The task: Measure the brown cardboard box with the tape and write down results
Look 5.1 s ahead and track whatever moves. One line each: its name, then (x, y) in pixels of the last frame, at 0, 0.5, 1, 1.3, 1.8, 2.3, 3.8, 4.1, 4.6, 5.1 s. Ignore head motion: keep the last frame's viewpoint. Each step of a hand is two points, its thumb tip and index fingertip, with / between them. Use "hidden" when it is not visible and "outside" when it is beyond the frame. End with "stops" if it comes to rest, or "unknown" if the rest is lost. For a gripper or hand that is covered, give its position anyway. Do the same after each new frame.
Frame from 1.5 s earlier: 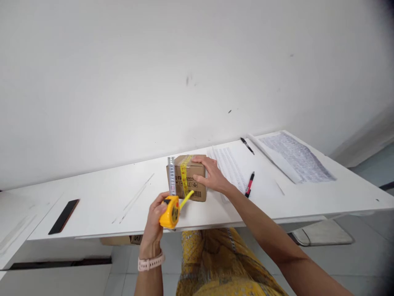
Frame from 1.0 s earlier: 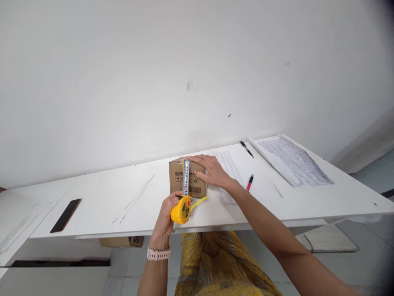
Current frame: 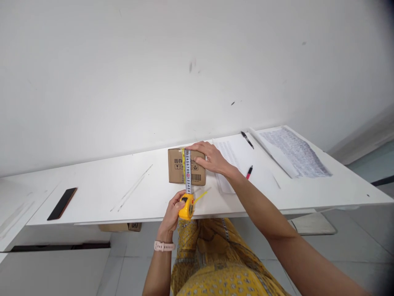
yellow tape measure: (186, 207) (185, 206) (184, 204) (157, 229) (206, 251) (190, 190) (185, 165) stops
red and black pen: (249, 173) (249, 173) (249, 173) (249, 173) (249, 173) (254, 172) (274, 184) (272, 184) (291, 190) (291, 184)
left hand: (185, 201)/(188, 193) (185, 199)/(187, 192) (182, 198)/(185, 191) (152, 225)/(159, 209) (204, 255)/(206, 228) (203, 198)/(191, 169) (251, 204)/(249, 188) (252, 206)/(249, 189) (239, 191)/(237, 185) (223, 181)/(228, 178)
right hand: (197, 158)/(186, 150) (196, 156)/(185, 147) (196, 155)/(186, 144) (193, 181)/(185, 171) (246, 192)/(233, 194) (254, 168)/(253, 167) (254, 178)/(263, 186) (256, 177)/(258, 175) (277, 182)/(279, 178) (279, 181)/(282, 176)

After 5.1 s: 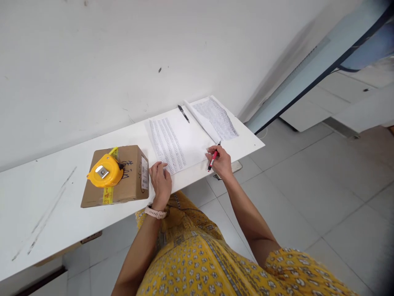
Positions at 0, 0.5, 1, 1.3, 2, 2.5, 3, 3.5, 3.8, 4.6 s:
red and black pen: (214, 156) (215, 154) (215, 152) (214, 153) (215, 152) (216, 159) (206, 158) stops
left hand: (164, 170)/(168, 165) (166, 174)/(173, 168) (172, 176)/(175, 172) (178, 175)/(173, 172) (178, 174)/(183, 171) (188, 179)/(188, 169) (193, 179)/(192, 167) stops
right hand: (207, 155)/(208, 150) (212, 151)/(210, 148) (212, 151)/(210, 147) (212, 151)/(210, 147) (211, 150)/(210, 146) (204, 152)/(196, 152) (192, 159)/(199, 163) stops

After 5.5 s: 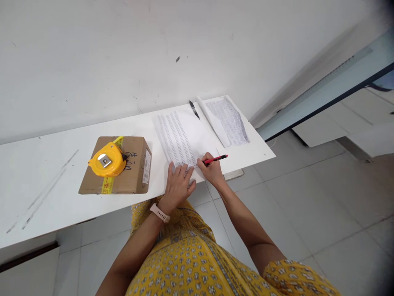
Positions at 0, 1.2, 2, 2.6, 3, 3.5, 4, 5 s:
yellow tape measure: (107, 160) (107, 160) (107, 164) (121, 218) (117, 248) (100, 260) (99, 264) (38, 190)
red and black pen: (212, 160) (215, 159) (184, 156) stops
left hand: (195, 180)/(194, 168) (195, 180)/(194, 168) (116, 172)/(98, 158) (87, 256)/(96, 210) (83, 285)/(98, 229) (49, 288)/(95, 247) (64, 278)/(97, 246) (26, 176)/(63, 177)
right hand: (198, 160)/(205, 165) (199, 159)/(205, 165) (209, 152)/(206, 141) (134, 212)/(121, 196) (121, 205)/(129, 198) (116, 140)/(121, 141) (114, 144)/(121, 147) (136, 188)/(144, 193)

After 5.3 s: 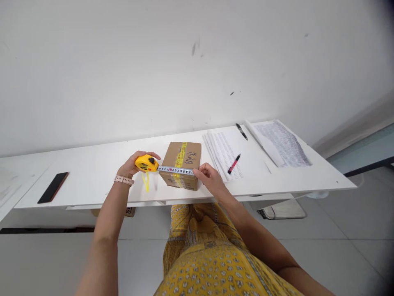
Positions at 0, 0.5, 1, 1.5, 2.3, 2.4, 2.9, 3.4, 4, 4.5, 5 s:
brown cardboard box: (181, 164) (181, 164) (181, 164) (181, 164) (181, 158) (181, 154) (181, 153) (181, 151) (182, 150) (182, 152) (176, 156)
yellow tape measure: (147, 164) (150, 162) (150, 163) (162, 230) (154, 206) (160, 196) (170, 183) (174, 178) (180, 186) (157, 207) (181, 228)
left hand: (147, 153)/(158, 159) (152, 152)/(164, 158) (153, 152)/(165, 157) (155, 225)/(176, 212) (143, 195)/(160, 188) (149, 185)/(165, 180) (161, 172)/(174, 171) (167, 170)/(178, 166) (179, 184)/(179, 172) (149, 204)/(159, 191) (182, 226)/(185, 206)
right hand: (193, 169)/(201, 175) (196, 172)/(207, 192) (195, 173)/(203, 187) (199, 183)/(219, 188) (185, 158)/(184, 148) (186, 148)/(186, 141) (188, 140)/(182, 131) (189, 137)/(180, 133) (189, 135)/(181, 132) (187, 147)/(181, 139) (218, 166)/(209, 154)

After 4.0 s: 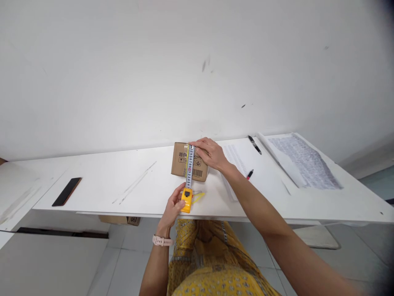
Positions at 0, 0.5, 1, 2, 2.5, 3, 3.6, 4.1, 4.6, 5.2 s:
brown cardboard box: (190, 162) (191, 164) (184, 168) stops
yellow tape measure: (187, 200) (163, 221) (189, 249) (246, 163) (227, 181) stops
red and black pen: (249, 174) (249, 174) (249, 174) (247, 182) (256, 170) (259, 166) (258, 167) (263, 170) (262, 192) (258, 148)
paper sheet with columns of writing: (244, 167) (244, 167) (244, 167) (244, 167) (244, 167) (244, 167) (244, 167) (244, 167) (246, 185) (246, 191)
left hand: (185, 200)/(186, 185) (153, 219)/(164, 205) (186, 249)/(190, 225) (246, 166)/(249, 152) (228, 184)/(231, 165) (222, 183)/(230, 163) (226, 181)/(233, 163) (230, 189)/(229, 170) (222, 204)/(228, 185) (236, 165)/(240, 157)
right hand: (198, 148)/(190, 144) (195, 161)/(189, 152) (228, 186)/(217, 171) (245, 172)/(248, 174) (267, 170)/(258, 161) (258, 166)/(262, 163) (261, 169)/(264, 162) (265, 175)/(268, 168) (265, 197)/(267, 189) (252, 140)/(247, 145)

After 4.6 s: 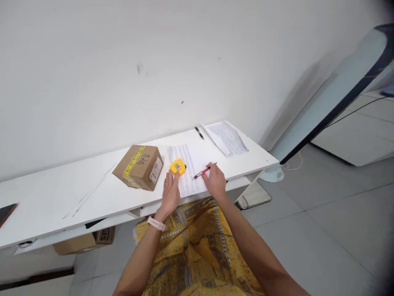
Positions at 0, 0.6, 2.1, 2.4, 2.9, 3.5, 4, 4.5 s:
red and black pen: (204, 171) (198, 139) stops
left hand: (176, 190)/(178, 172) (184, 155)/(187, 147) (188, 155)/(190, 149) stops
right hand: (206, 174)/(206, 168) (192, 133)/(191, 137) (189, 139)/(191, 139) stops

